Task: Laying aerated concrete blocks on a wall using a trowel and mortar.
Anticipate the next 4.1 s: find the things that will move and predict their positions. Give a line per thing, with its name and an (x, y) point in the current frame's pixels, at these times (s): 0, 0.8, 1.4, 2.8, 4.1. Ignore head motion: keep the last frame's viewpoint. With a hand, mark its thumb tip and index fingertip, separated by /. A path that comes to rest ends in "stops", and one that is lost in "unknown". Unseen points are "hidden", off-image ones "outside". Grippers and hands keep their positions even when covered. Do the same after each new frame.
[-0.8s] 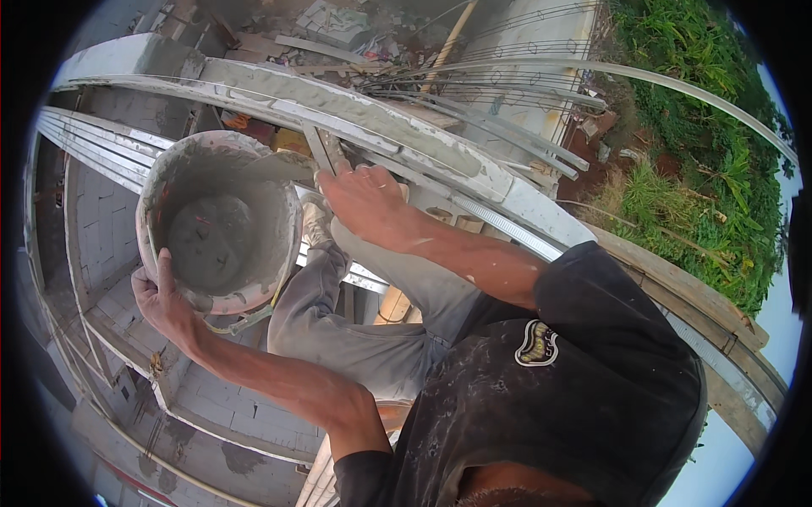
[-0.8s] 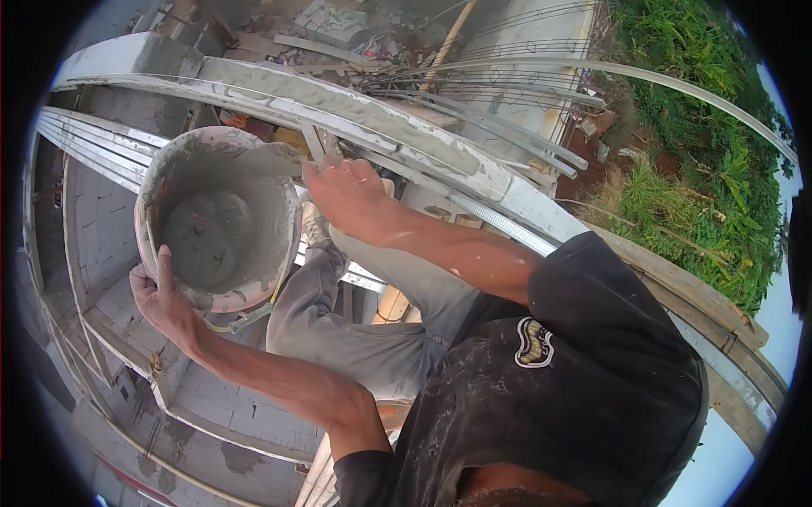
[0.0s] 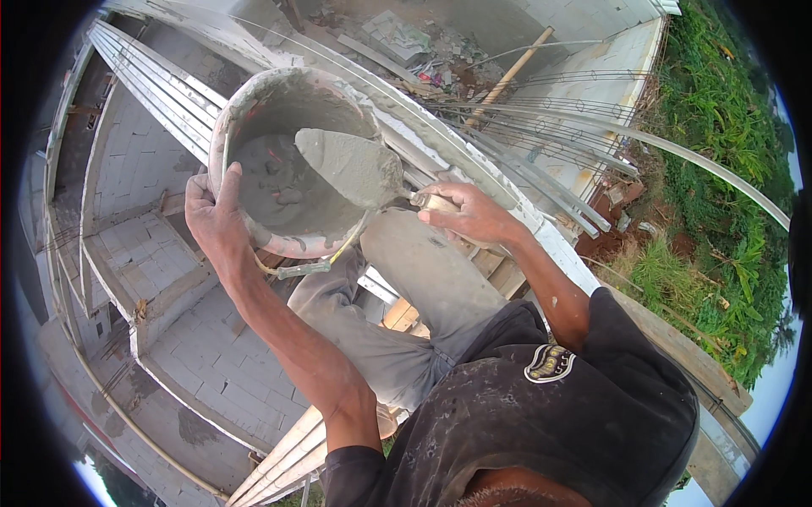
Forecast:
mortar-stained pink bucket: (297, 162) (256, 176) (260, 161) (257, 149) (247, 169)
trowel with wooden handle: (374, 175) (558, 255) (463, 212) (334, 132) (269, 167)
left hand: (232, 164)/(226, 188) (189, 184)/(186, 201) (195, 171)/(193, 190) (199, 161)/(197, 178) (200, 198)/(201, 213)
right hand: (423, 217)/(424, 207) (566, 299)/(570, 280) (483, 267)/(493, 244) (351, 159)/(358, 156) (304, 177)/(293, 140)

